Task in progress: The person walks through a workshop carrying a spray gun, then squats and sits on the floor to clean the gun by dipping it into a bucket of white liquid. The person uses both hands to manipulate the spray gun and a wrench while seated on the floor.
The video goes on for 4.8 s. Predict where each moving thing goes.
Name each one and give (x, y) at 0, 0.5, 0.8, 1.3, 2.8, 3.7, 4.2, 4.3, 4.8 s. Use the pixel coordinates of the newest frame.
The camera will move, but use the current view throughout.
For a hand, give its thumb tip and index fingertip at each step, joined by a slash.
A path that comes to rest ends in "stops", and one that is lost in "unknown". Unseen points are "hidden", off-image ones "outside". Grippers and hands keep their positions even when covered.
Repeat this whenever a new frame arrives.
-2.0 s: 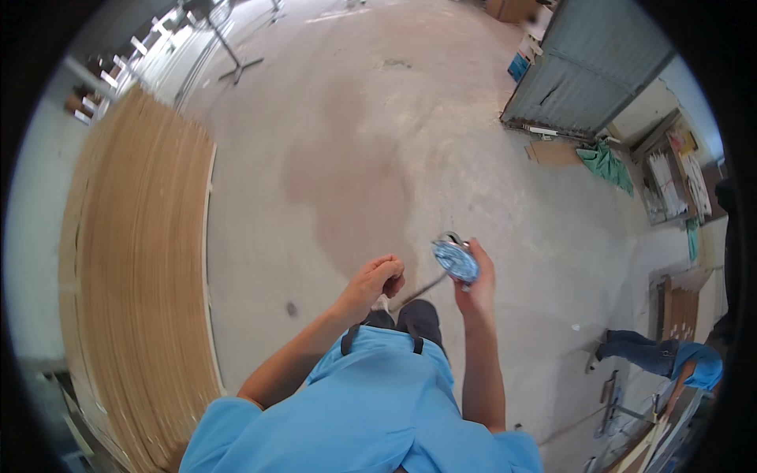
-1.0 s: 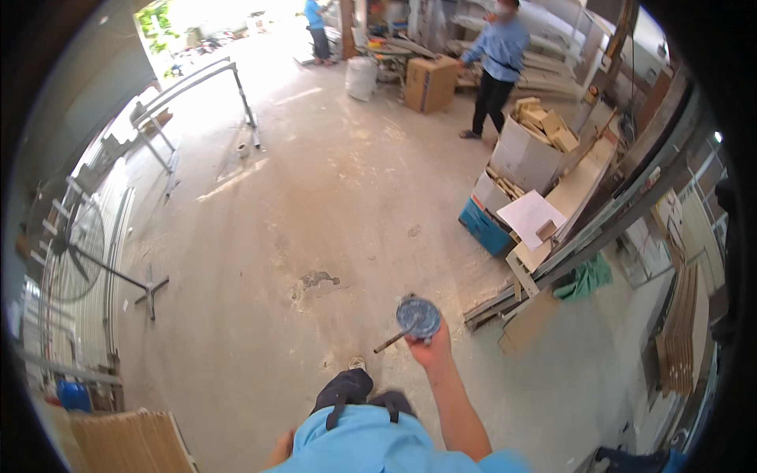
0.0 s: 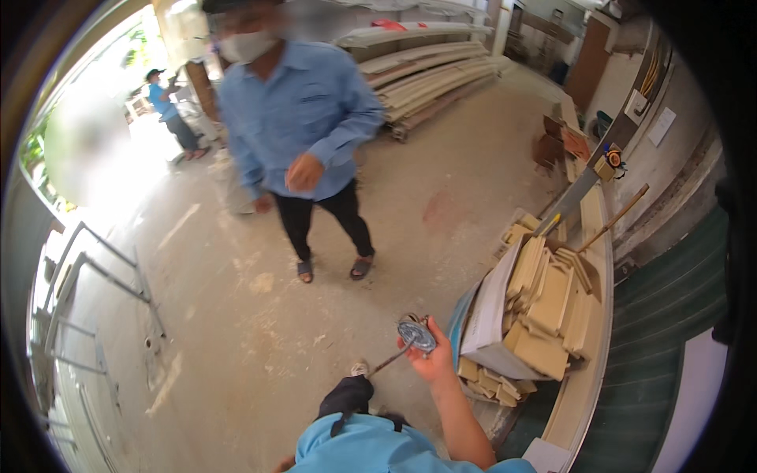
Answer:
round metal cup lid with siphon tube: (416, 336) (471, 198) (476, 128) (512, 115) (528, 68) (540, 66) (546, 66) (549, 65) (559, 68)
left hand: (299, 444)/(301, 451) (364, 189)/(364, 195) (358, 206)/(359, 209) (415, 111)/(414, 114) (473, 76)/(472, 76) (505, 65)/(504, 66) (502, 69)/(503, 69) (509, 67)/(509, 68) (527, 66)/(527, 67)
right hand: (433, 315)/(422, 318) (484, 191)/(479, 191) (485, 124)/(481, 126) (520, 114)/(517, 114) (532, 67)/(530, 68) (543, 66)/(542, 66) (549, 66)/(549, 66) (551, 65)/(551, 65) (561, 68)/(561, 69)

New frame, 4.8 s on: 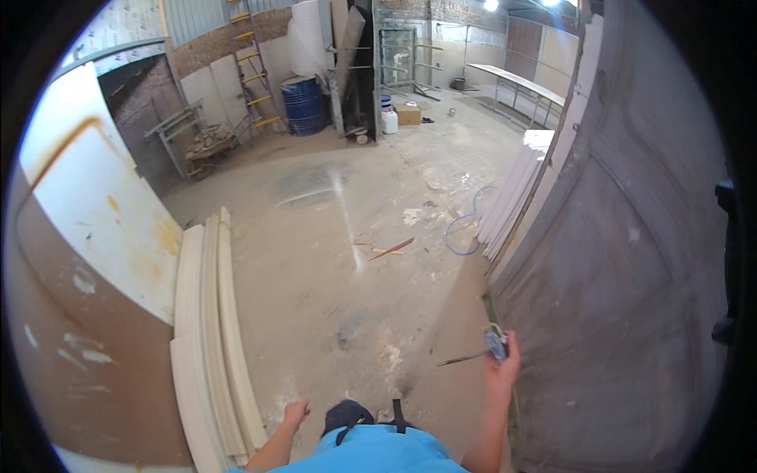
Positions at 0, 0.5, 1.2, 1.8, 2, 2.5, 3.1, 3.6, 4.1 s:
round metal cup lid with siphon tube: (496, 344) (475, 203) (470, 115) (500, 108) (502, 103) (502, 88) (503, 80) (483, 71) (471, 62)
left hand: (306, 401)/(308, 409) (313, 287)/(313, 291) (369, 192)/(369, 192) (432, 112)/(431, 113) (438, 121)/(436, 122) (443, 121)/(442, 124) (470, 94)/(470, 95) (459, 94)/(459, 95) (465, 62)/(466, 63)
right hand: (512, 335)/(506, 335) (490, 197)/(485, 199) (479, 112)/(476, 113) (506, 107)/(505, 108) (506, 101)/(506, 102) (506, 86)/(505, 87) (506, 78)/(505, 79) (485, 70)/(485, 71) (471, 61)/(472, 62)

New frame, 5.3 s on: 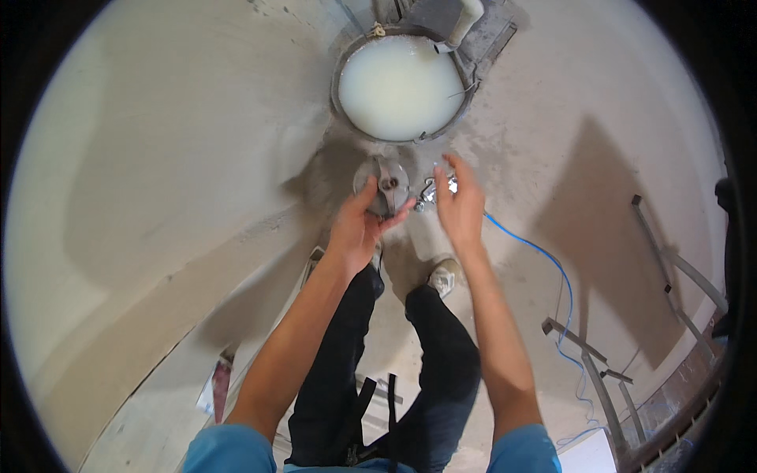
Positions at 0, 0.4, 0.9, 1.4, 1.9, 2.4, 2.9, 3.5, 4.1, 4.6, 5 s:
round metal cup lid with siphon tube: (383, 186) (372, 74) (409, 73) (402, 75) (406, 73) (396, 75) (395, 73) (404, 76) (408, 78) (408, 80) (411, 84)
thin metal wire: (465, 91) (438, 94) (478, 107) (454, 96) (453, 94) (446, 97) (446, 99) (446, 86) (440, 74) (422, 85) (427, 81)
left hand: (372, 175)/(391, 178) (371, 65)/(381, 66) (412, 77)/(414, 76) (398, 68)/(403, 69) (401, 66)/(407, 67) (397, 70)/(399, 72) (398, 75)/(395, 73) (406, 72)/(408, 73) (400, 69)/(406, 73) (403, 67)/(404, 75) (409, 70)/(407, 78)
right hand: (438, 166)/(444, 154) (451, 89)/(451, 87) (500, 116)/(499, 112) (478, 102)/(476, 99) (478, 103)/(477, 100) (472, 103)/(471, 99) (467, 103)/(467, 99) (454, 90)/(461, 82) (441, 76)/(439, 72) (421, 86)/(422, 74) (431, 76)/(434, 75)

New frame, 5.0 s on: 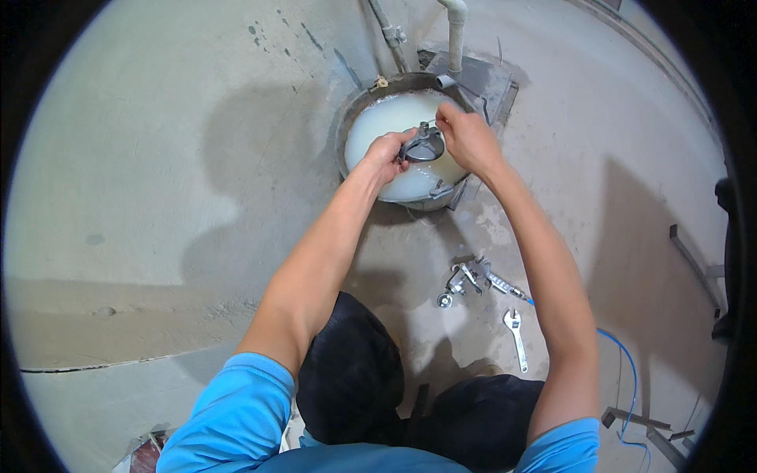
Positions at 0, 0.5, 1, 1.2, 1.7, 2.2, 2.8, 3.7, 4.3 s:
round metal cup lid with siphon tube: (422, 143) (424, 138) (423, 139) (408, 144) (417, 122) (415, 103) (432, 90) (426, 133) (409, 123)
metal spray gun with blue air hose: (473, 273) (473, 273) (473, 273) (473, 273) (473, 273) (473, 273) (473, 273) (474, 272) (520, 247)
thin metal wire: (436, 121) (440, 120) (430, 99) (476, 79) (515, 138) (493, 138) (507, 175) stops
left hand: (418, 126)/(417, 136) (416, 123)/(417, 133) (417, 125)/(412, 135) (403, 131)/(400, 141) (406, 114)/(406, 118) (403, 95)/(404, 98) (423, 85)/(421, 78) (401, 117)/(419, 117) (382, 109)/(401, 109)
right hand: (441, 120)/(445, 119) (441, 115)/(443, 113) (451, 83)/(452, 79) (522, 64)/(522, 62) (528, 140)/(526, 139) (491, 138)/(490, 134) (528, 219)/(530, 215) (486, 283)/(493, 270) (518, 279)/(515, 259)

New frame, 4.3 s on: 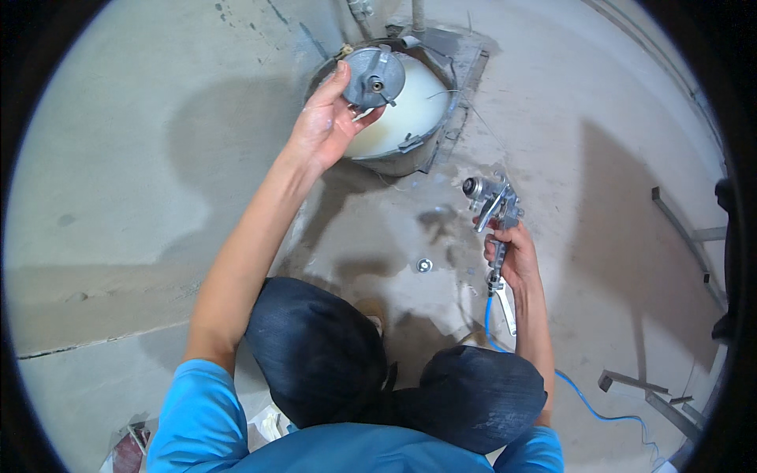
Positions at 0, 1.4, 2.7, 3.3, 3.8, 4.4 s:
round metal cup lid with siphon tube: (371, 77) (454, 195) (490, 219) (457, 205) (469, 218) (450, 250)
metal spray gun with blue air hose: (497, 201) (533, 143) (525, 161) (498, 174) (507, 177) (488, 191)
left hand: (342, 65)/(363, 65) (454, 164)/(463, 153) (471, 134)/(508, 167) (467, 164)/(472, 175) (479, 172)/(487, 187) (471, 183)/(467, 199)
right hand: (498, 234)/(493, 215) (534, 189)/(526, 170) (534, 190)/(525, 173) (519, 200)/(540, 187) (490, 215)/(478, 202) (480, 234)/(450, 231)

